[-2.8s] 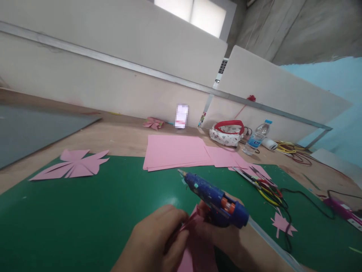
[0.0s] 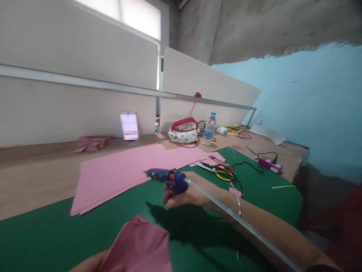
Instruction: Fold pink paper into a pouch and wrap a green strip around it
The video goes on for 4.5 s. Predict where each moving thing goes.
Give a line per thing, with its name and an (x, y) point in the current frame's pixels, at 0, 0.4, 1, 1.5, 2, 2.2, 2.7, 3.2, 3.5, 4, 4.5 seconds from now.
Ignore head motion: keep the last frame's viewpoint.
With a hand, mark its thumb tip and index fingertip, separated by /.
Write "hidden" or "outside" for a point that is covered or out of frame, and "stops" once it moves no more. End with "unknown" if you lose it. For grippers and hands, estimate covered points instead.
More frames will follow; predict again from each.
blue hot glue gun: (168, 178) (233, 150) (237, 163) stops
folded pink paper pouch: hidden hidden outside (115, 261) (123, 271) outside outside outside (112, 259) outside outside
right hand: (165, 207)/(167, 193) (232, 156)/(232, 154) (119, 264)/(122, 251) (130, 238)/(138, 234) (134, 247)/(137, 241) (134, 244)/(137, 243) (139, 243)/(132, 249) (142, 239)/(134, 247) (138, 219)/(134, 230) outside/(122, 252) (132, 262)/(108, 271)

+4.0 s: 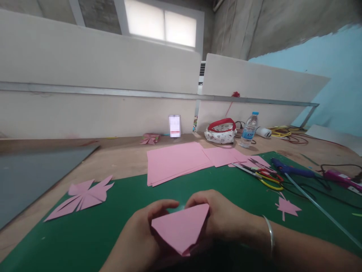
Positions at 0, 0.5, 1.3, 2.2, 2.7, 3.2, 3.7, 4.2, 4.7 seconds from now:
folded pink paper pouch: (181, 230) (183, 242) (184, 245) (182, 239) (185, 227) (187, 241) (186, 241) (191, 252) (190, 252)
left hand: (178, 234)/(180, 213) (188, 242)/(188, 256) (185, 245)/(178, 257) (184, 222)/(190, 221) (164, 214)/(181, 205) (178, 216)/(178, 243) (180, 224)/(179, 238) (182, 217)/(182, 249) (182, 227)/(184, 240)
right hand: (194, 247)/(185, 217) (195, 226)/(182, 225) (195, 238)/(180, 229) (188, 220)/(181, 214) (200, 211)/(189, 206) (200, 212)/(190, 215) (198, 211)/(187, 213) (196, 240)/(184, 228) (196, 236)/(184, 227)

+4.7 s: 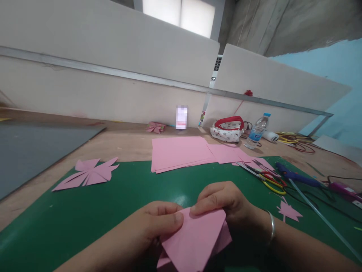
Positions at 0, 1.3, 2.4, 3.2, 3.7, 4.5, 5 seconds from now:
folded pink paper pouch: (195, 239) (191, 223) (196, 211) (188, 198) (184, 203) (184, 205) (189, 205)
left hand: (189, 214)/(187, 227) (180, 201)/(175, 206) (189, 201)/(188, 202) unknown
right hand: (202, 224)/(190, 215) (210, 196)/(199, 206) (203, 197)/(204, 202) (197, 197)/(193, 185) (197, 199)/(186, 181) (208, 190)/(199, 182) (210, 192)/(208, 186)

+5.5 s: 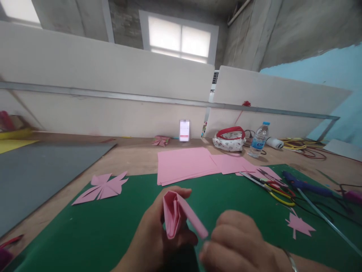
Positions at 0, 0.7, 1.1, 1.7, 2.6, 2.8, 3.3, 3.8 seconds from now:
folded pink paper pouch: (188, 213) (183, 211) (192, 221) (191, 216) (187, 227) (185, 229) (196, 199) (190, 207)
right hand: (203, 246)/(204, 249) (195, 231)/(187, 200) (193, 260)/(191, 250) (203, 216)/(195, 215) (195, 218)/(189, 214) (187, 230)/(185, 230) (191, 220)/(182, 216) (192, 221)/(185, 228)

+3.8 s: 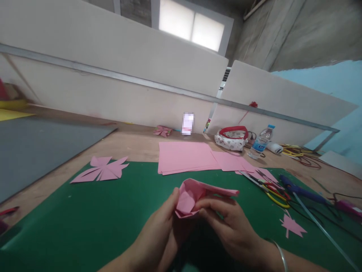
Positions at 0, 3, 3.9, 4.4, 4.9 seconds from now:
folded pink paper pouch: (195, 198) (208, 198) (206, 206) (202, 217) (203, 227)
left hand: (186, 189)/(204, 188) (206, 220)/(203, 199) (200, 201)/(202, 203) (201, 218)/(199, 221) unknown
right hand: (197, 212)/(189, 217) (197, 214)/(191, 220) (206, 203)/(217, 206) (205, 214)/(206, 214) (206, 214)/(202, 221)

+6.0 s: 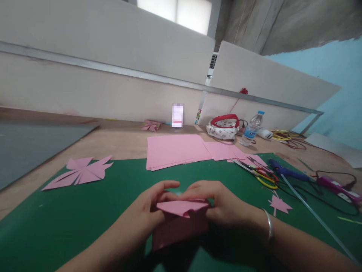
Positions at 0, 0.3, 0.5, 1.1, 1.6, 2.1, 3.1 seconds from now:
folded pink paper pouch: (181, 222) (187, 200) (184, 201) (176, 186) (176, 189) (180, 191) (171, 194)
left hand: (176, 213)/(180, 188) (182, 194)/(184, 188) (185, 195)/(185, 190) (179, 185)/(181, 183) (184, 197)/(181, 192) unknown
right hand: (193, 213)/(176, 205) (193, 191)/(187, 186) (191, 192)/(188, 181) (192, 200)/(187, 184) (189, 198)/(184, 185) (188, 193)/(195, 188) (194, 195)/(181, 194)

